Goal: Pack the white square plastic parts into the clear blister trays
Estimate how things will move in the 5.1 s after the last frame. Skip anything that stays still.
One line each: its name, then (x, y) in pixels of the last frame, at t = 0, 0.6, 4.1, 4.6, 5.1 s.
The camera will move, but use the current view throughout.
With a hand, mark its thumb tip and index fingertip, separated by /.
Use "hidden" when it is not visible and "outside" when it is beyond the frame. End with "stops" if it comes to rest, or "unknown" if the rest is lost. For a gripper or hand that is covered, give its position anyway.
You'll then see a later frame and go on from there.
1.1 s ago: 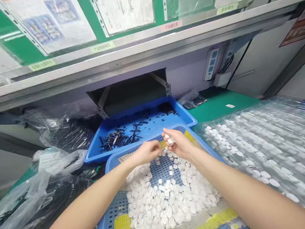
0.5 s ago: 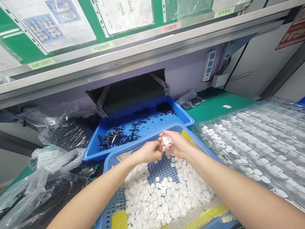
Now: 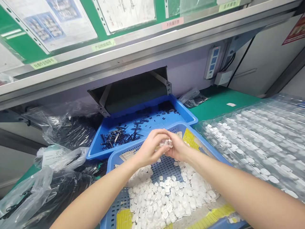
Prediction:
handful of white square plastic parts: (167, 144) (172, 137) hidden hidden hidden
handful of white square plastic parts: hidden hidden (157, 160) (162, 153) (161, 151)
left hand: (167, 143)/(170, 141) (159, 157)/(164, 156) (157, 159)/(162, 160) (154, 149)/(158, 148) (152, 146)/(156, 146)
right hand: (162, 129)/(160, 138) (166, 125)/(164, 131) (160, 138)/(156, 149) (162, 134)/(154, 146) (161, 134)/(156, 144)

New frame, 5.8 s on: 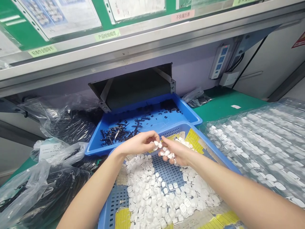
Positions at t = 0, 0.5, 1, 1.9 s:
handful of white square plastic parts: (165, 151) (165, 150) (175, 142) (167, 156)
left hand: (156, 145)/(159, 144) (158, 146)/(162, 143) (157, 170)/(160, 169) (160, 153)/(161, 152)
right hand: (161, 137)/(158, 147) (160, 134)/(159, 147) (163, 131)/(169, 137) (160, 135)/(159, 152)

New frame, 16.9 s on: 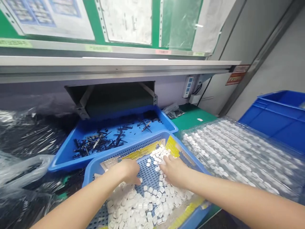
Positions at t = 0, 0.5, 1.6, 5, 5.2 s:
pile of white square plastic parts: (145, 200) (147, 199) (133, 204) hidden hidden
left hand: (141, 181)/(136, 173) (144, 172)/(140, 165) (142, 167)/(140, 163) outside outside
right hand: (165, 179)/(163, 170) (157, 163)/(161, 150) (153, 211)/(149, 172) unknown

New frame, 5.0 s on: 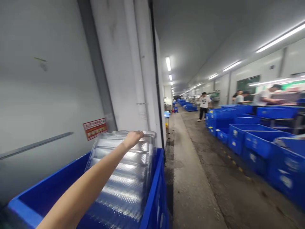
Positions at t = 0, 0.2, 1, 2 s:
empty clear blister tray: (122, 178) (115, 181) (112, 192) (118, 189)
left hand: (142, 136)/(141, 137) (133, 139)/(132, 138) (104, 155)/(107, 155) (94, 177)/(96, 179)

